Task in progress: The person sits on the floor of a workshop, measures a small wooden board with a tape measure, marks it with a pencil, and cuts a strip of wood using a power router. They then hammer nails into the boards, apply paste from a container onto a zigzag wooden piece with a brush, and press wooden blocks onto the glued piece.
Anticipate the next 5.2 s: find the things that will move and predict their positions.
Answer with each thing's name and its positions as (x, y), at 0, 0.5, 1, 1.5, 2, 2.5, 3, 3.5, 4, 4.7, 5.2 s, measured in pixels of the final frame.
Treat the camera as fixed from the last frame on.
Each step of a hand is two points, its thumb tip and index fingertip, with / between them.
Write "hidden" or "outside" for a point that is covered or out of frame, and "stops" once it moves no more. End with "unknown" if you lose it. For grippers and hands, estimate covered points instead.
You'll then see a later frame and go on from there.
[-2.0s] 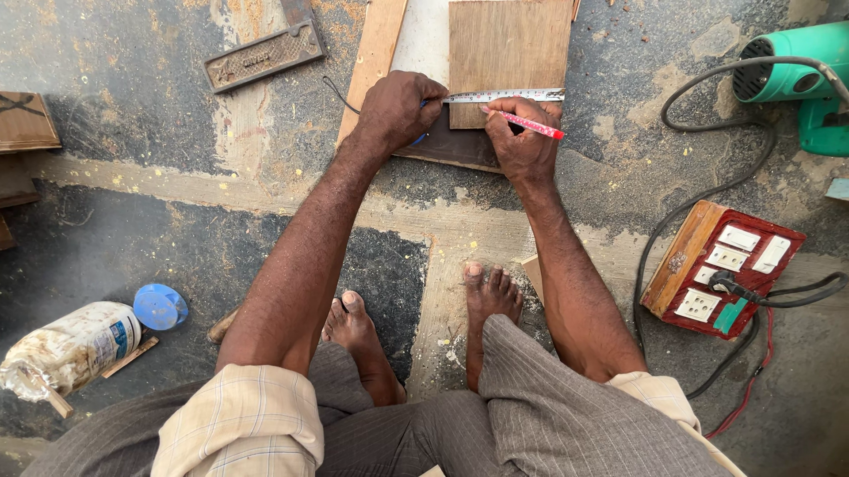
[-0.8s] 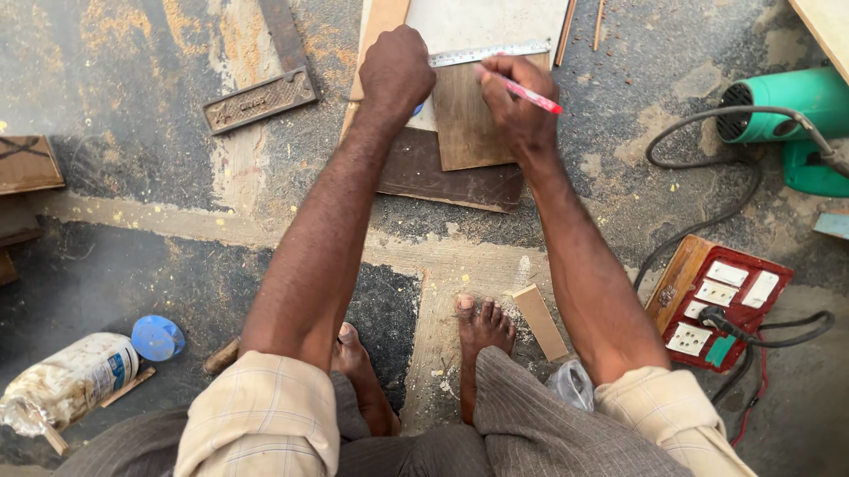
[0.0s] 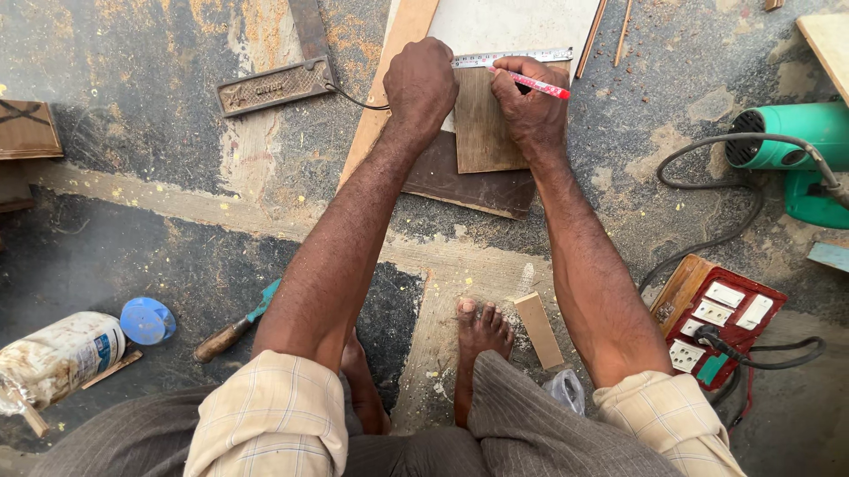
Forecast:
blue tape measure: (448, 69) (449, 71) (352, 126) (263, 176) stops
red marking pencil: (532, 83) (533, 82) (598, 124) (671, 102) (685, 110) (577, 138) (570, 134) (571, 134) (576, 138) stops
small brown plywood board: (497, 122) (497, 122) (511, 114) (581, 62) (606, 70) (600, 78) stops
long light wooden strip: (391, 73) (391, 73) (391, 73) (483, 61) (662, 59) (828, 27) (846, 4) outside outside stops
left hand: (440, 66)/(444, 72) (445, 65)/(443, 67) (338, 82)/(325, 55) (414, 97)/(404, 29) (552, 94)/(544, 35) (551, 48)/outside (567, 5)/outside (558, 15)/outside (560, 13)/outside (562, 13)/outside (563, 15)/outside
right hand: (490, 62)/(489, 60) (485, 59)/(488, 61) (569, 126)/(567, 120) (606, 87)/(609, 87) (620, 87)/(621, 86) (514, 122)/(544, 112) (512, 124)/(529, 126) (528, 124)/(543, 110) (530, 122)/(543, 109) (537, 119)/(547, 105) (534, 122)/(548, 104)

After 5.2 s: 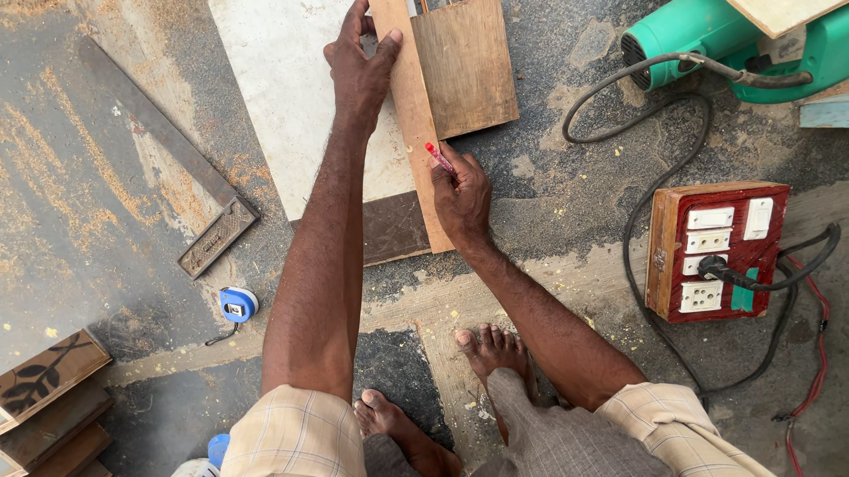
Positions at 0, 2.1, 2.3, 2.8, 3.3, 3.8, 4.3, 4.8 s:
red marking pencil: (442, 160) (519, 267) stops
long light wooden strip: (411, 97) (404, 72) (400, 51) (398, 39) (399, 47) (405, 51) (404, 44) (399, 30)
green power saw with wooden base: (723, 37) (723, 37) (723, 37) outside (666, 151) (557, 183) (547, 174) (536, 132)
left hand: (406, 24)/outside (432, 150)/(402, 42) (434, 157)/(401, 40) (441, 152)/(408, 28) stops
right hand: (422, 144)/(431, 117) (697, 208)/(686, 204) (825, 90)/(712, 101) outside (675, 190)/(718, 120) (552, 244)/(581, 182) (544, 228)/(573, 172) (534, 182)/(564, 129)

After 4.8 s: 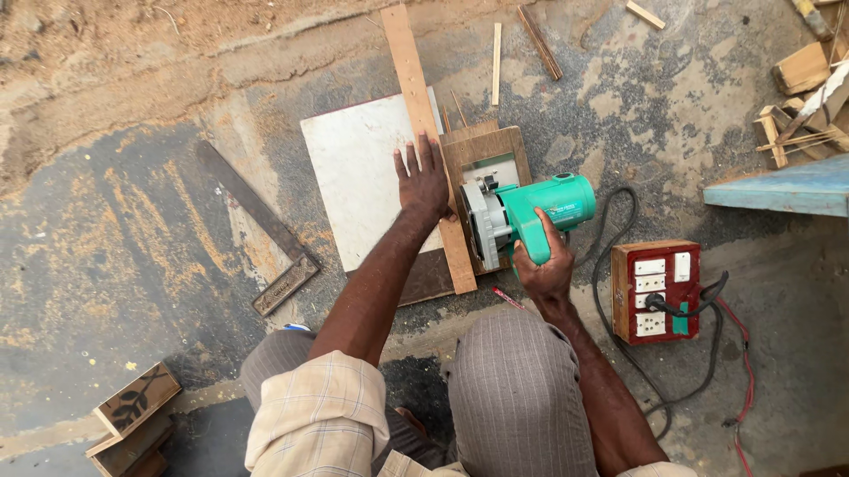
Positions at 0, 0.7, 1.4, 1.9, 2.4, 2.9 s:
small brown plywood board: (471, 130) (471, 130) (471, 130) (471, 130) (516, 214) (373, 442)
long light wooden strip: (428, 148) (431, 154) (432, 152) (400, 151) stops
green power saw with wooden base: (520, 212) (508, 146) (562, 98) (668, 117) (657, 134) hidden
narrow brown plywood offcut: hidden hidden (456, 167) (424, 137) (429, 147) (429, 147)
left hand: (453, 222)/(430, 138) (452, 219)/(433, 135) (453, 215)/(431, 134) (440, 141)/(428, 103) (495, 152)/(479, 169) (340, 284)/(346, 280)
right hand: (520, 243)/(538, 208) (502, 165)/(518, 129) (607, 82)/(613, 64) (714, 132)/(672, 136) (545, 234)/(568, 192) (401, 351)/(376, 294)

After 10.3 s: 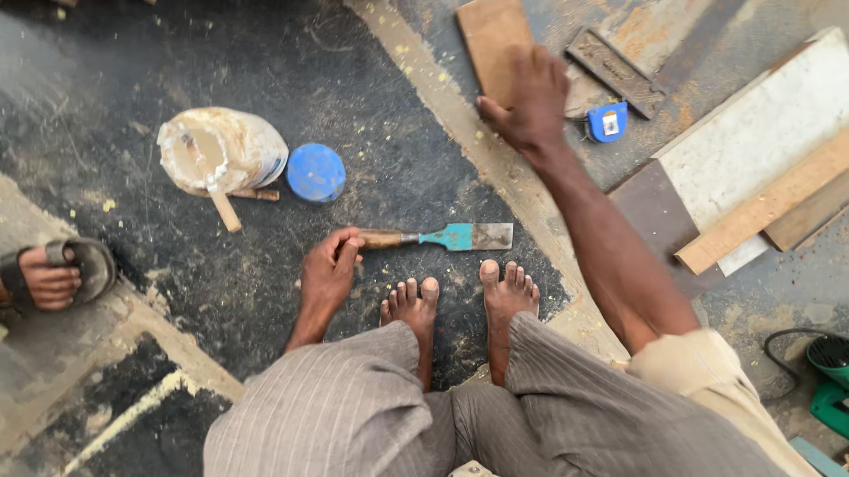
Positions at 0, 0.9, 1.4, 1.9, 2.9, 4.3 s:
small brown plywood board: (497, 48) (406, 175) stops
small clear plastic bag: hidden hidden (554, 476) (575, 439) (553, 405) (587, 441)
left hand: (355, 240)/(357, 230) (475, 248)/(482, 243) (516, 386)/(528, 378) (459, 310)/(468, 303) (438, 287)/(444, 275) (459, 340)/(463, 333)
right hand: (477, 109)/(512, 55) (593, 389)/(605, 385) outside (569, 458)/(582, 453) (554, 416)/(556, 413) (543, 409)/(543, 397)

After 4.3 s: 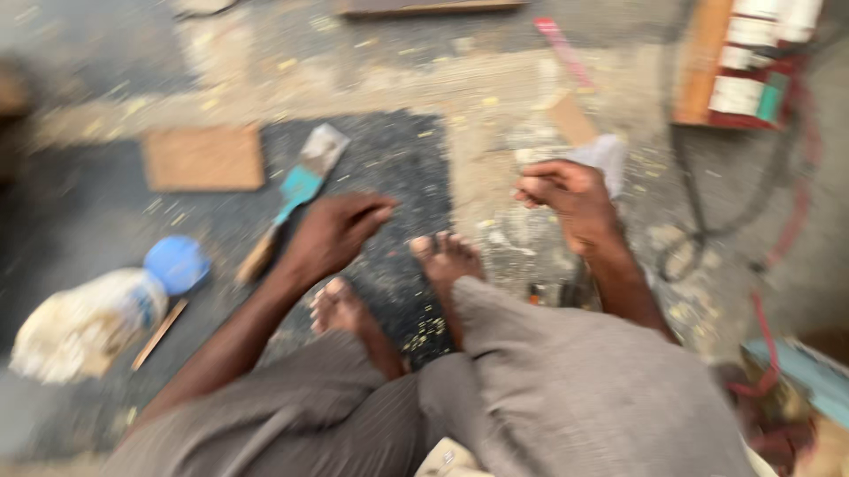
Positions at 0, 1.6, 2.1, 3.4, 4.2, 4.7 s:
small brown plywood board: (203, 158) (203, 158) (195, 142) stops
wooden-handled hammer: hidden hidden (413, 176) (309, 174) (253, 180) (247, 172)
left hand: (382, 216)/(389, 207) (198, 191)/(193, 180) (235, 161)/(229, 155) stops
right hand: (528, 181)/(523, 171) (538, 291)/(554, 282) (424, 214)/(433, 197) (335, 202)/(335, 169) (300, 192)/(266, 156) (306, 189)/(272, 153)

